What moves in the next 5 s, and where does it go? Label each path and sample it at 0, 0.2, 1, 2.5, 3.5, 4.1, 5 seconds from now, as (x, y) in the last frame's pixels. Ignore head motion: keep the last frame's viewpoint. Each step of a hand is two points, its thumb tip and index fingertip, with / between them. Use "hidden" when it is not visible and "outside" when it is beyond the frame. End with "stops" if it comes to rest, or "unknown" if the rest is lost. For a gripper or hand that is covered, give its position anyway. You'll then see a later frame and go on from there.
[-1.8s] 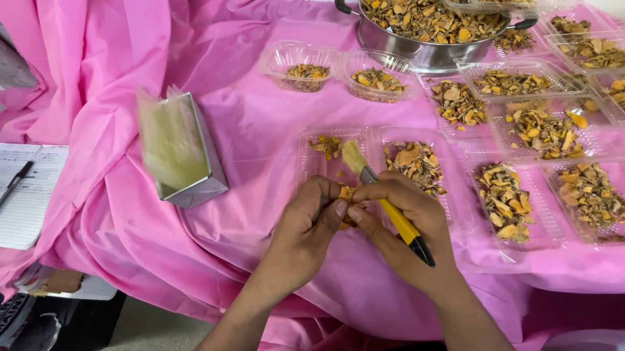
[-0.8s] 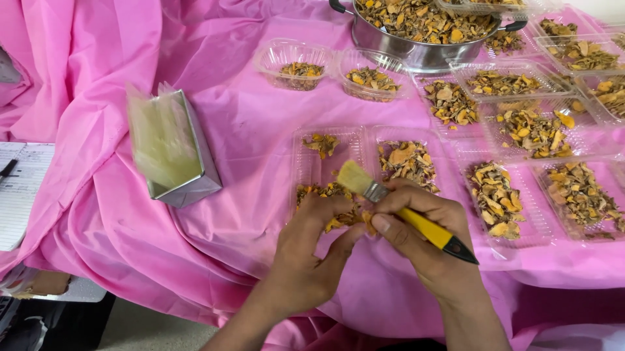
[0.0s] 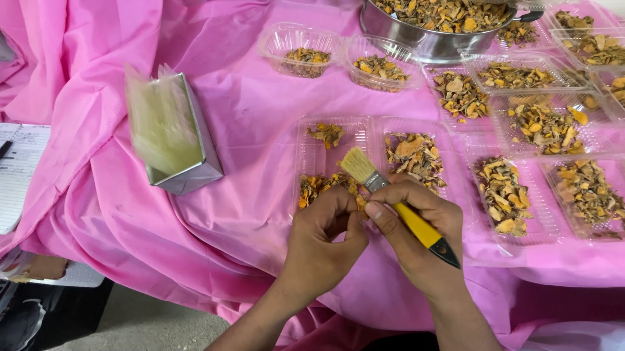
yellow-handled paintbrush: (401, 209) (420, 231) (391, 277) (404, 229) (411, 267) (444, 263) (470, 261)
small dried turmeric chip: (361, 203) (355, 202) (346, 192) (369, 225) (345, 204) hidden hidden
left hand: (359, 219)/(355, 227) (347, 210)/(349, 216) (344, 203)/(341, 217) (357, 230)/(365, 231) (345, 224)/(338, 233) (322, 149)/(327, 147) (329, 161)/(322, 168)
right hand: (368, 206)/(370, 208) (401, 222)/(424, 193) (381, 262)/(374, 261) (373, 231)/(372, 223) (404, 273)/(396, 240) (438, 261)/(435, 236) (461, 255)/(462, 240)

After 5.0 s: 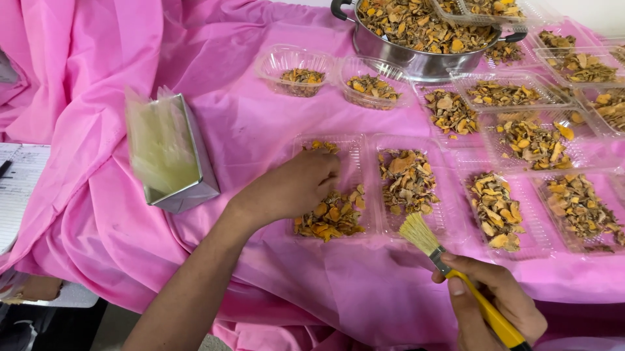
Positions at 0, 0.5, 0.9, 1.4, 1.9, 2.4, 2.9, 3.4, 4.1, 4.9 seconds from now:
yellow-handled paintbrush: (462, 281) (457, 280) (460, 282) (403, 235) (398, 248) (391, 254) (411, 290) (426, 274) (404, 252) (435, 275)
small dried turmeric chip: hidden hidden hidden hidden (362, 230) (355, 229) (349, 221) (349, 231) (368, 247) (354, 239)
left hand: (322, 180)/(315, 188) (351, 191)/(324, 209) (332, 202)/(336, 205) (327, 237)/(356, 238) (356, 237)/(359, 243) (351, 234)/(341, 248) (346, 233)/(338, 245) (341, 237)/(335, 250) (361, 256)/(366, 252) (355, 247)/(349, 256)
right hand: (453, 275)/(453, 259) (448, 273)/(445, 260) (452, 280)/(451, 266) (367, 241)/(374, 220) (373, 243)/(374, 233) (376, 249)/(368, 241) (406, 292)/(399, 260) (414, 269)/(399, 257) (380, 250)/(375, 240) (416, 274)/(431, 241)

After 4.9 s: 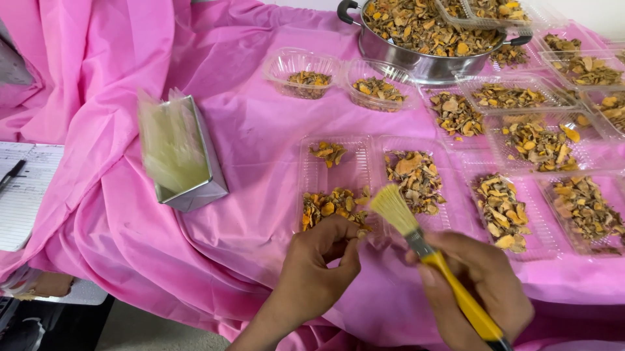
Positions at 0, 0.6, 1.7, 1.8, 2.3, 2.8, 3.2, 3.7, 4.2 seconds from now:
yellow-handled paintbrush: (441, 268) (419, 280) (450, 244) (437, 239) (437, 251) (395, 240) (384, 246) (379, 239) (385, 255)
small dried turmeric chip: (360, 234) (354, 218) hidden hidden hidden hidden hidden hidden hidden
small orange turmeric slice: hidden hidden hidden hidden hidden hidden (349, 238) (348, 236) (344, 218)
left hand: (361, 242)/(356, 250) (347, 229)/(345, 243) (327, 204)/(321, 210) (321, 207)/(317, 215) (317, 197)/(316, 211) (353, 229)/(364, 215) (343, 240)/(351, 243) (339, 245)/(338, 252) (337, 212)/(333, 222)
right hand: (423, 267)/(437, 235) (415, 286)/(408, 255) (432, 230)/(405, 230) (426, 231)/(393, 229) (422, 245)/(401, 246) (356, 240)/(358, 234) (349, 244)/(352, 239) (350, 237)/(352, 231) (380, 262)/(374, 242)

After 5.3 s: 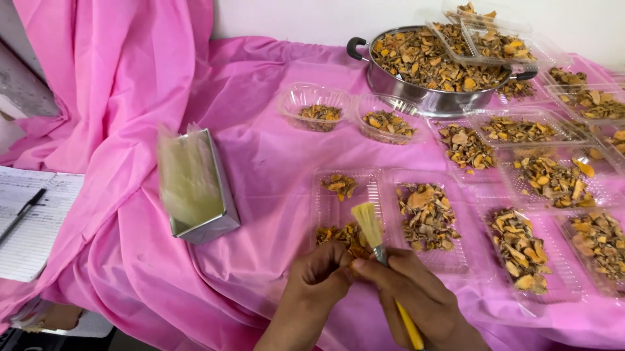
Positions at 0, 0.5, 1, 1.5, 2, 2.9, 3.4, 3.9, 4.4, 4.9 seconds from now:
yellow-handled paintbrush: (392, 283) (423, 285) (450, 308) (430, 288) (419, 288) (409, 331) (458, 311) (417, 243) (393, 268) (419, 254)
small orange turmeric slice: (353, 263) (380, 271) (367, 259) (367, 263) (374, 264) (351, 255) (342, 216) (333, 183) stops
large dried turmeric slice: hidden hidden hidden hidden hidden hidden (356, 271) (356, 271) (352, 267) (365, 246)
left hand: (351, 271)/(340, 281) (375, 279)/(374, 282) (362, 267)/(348, 282) (356, 275)/(346, 285) (370, 276)/(364, 286) (351, 265)/(345, 277) (329, 193)/(326, 196) (314, 236)/(320, 239) (329, 276)/(330, 281) (352, 258)/(358, 250)
right hand: (371, 289)/(359, 258) (390, 274)/(383, 262) (424, 294)/(446, 264) (398, 272)/(386, 252) (380, 275)/(378, 276) (402, 320)/(394, 306) (434, 303)/(437, 286) (400, 256)/(367, 235) (362, 278)/(356, 270) (382, 247)/(379, 239)

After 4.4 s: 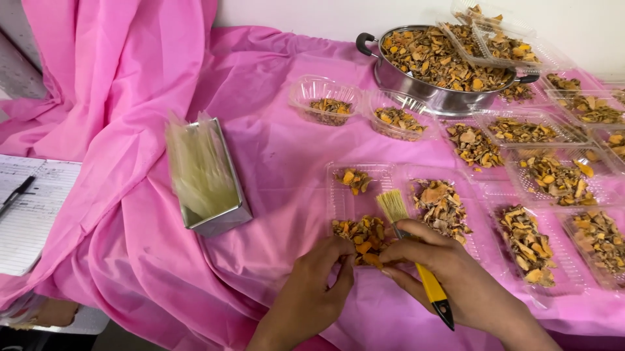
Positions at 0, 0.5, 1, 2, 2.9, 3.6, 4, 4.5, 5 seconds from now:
yellow-handled paintbrush: (416, 259) (442, 245) (485, 273) (457, 273) (446, 288) (431, 255) (448, 259) (444, 262) (433, 295)
large dried turmeric slice: (372, 259) (385, 238) (371, 226) (361, 228) (365, 224) (375, 242) (387, 240) (386, 241) (388, 232)
left hand: (349, 268)/(351, 273) (374, 249)/(380, 242) (367, 229)/(360, 245) (357, 232)/(356, 246) (362, 230)/(359, 249) (370, 241)/(359, 262) (383, 254)/(389, 252) (386, 257)/(382, 269) (380, 247)/(383, 257)
right hand: (384, 270)/(379, 262) (404, 239)/(402, 231) (472, 273)/(442, 215) (424, 247)/(409, 247) (427, 257)/(401, 258) (393, 247)/(398, 225) (411, 249)/(404, 249) (404, 249)/(402, 250) (416, 294)/(412, 268)

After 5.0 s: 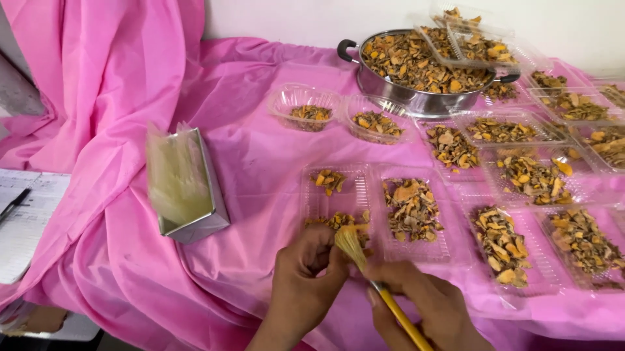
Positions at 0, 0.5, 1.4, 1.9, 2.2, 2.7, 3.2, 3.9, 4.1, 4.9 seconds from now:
yellow-handled paintbrush: (387, 297) (406, 291) (425, 272) (368, 242) (366, 248) (391, 279) (445, 279) (399, 289) (422, 288) (420, 273)
large dried turmeric slice: (355, 236) (349, 243) (338, 181) (348, 189) stops
left hand: (344, 251)/(344, 261) (339, 252)/(340, 258) (321, 198)/(314, 201) (306, 222)/(305, 233) (310, 235)/(307, 247) (347, 248)/(348, 261) (341, 249)/(338, 257) (344, 250)/(346, 249) (346, 251)/(344, 253) (349, 266)/(356, 262)
right hand: (372, 296)/(367, 272) (388, 281)/(392, 268) (407, 249)/(380, 240) (329, 250)/(331, 240) (336, 244)/(331, 242) (355, 262)/(355, 248) (420, 260)/(427, 238) (377, 274)/(376, 266) (394, 267)/(396, 261) (378, 256)/(370, 250)

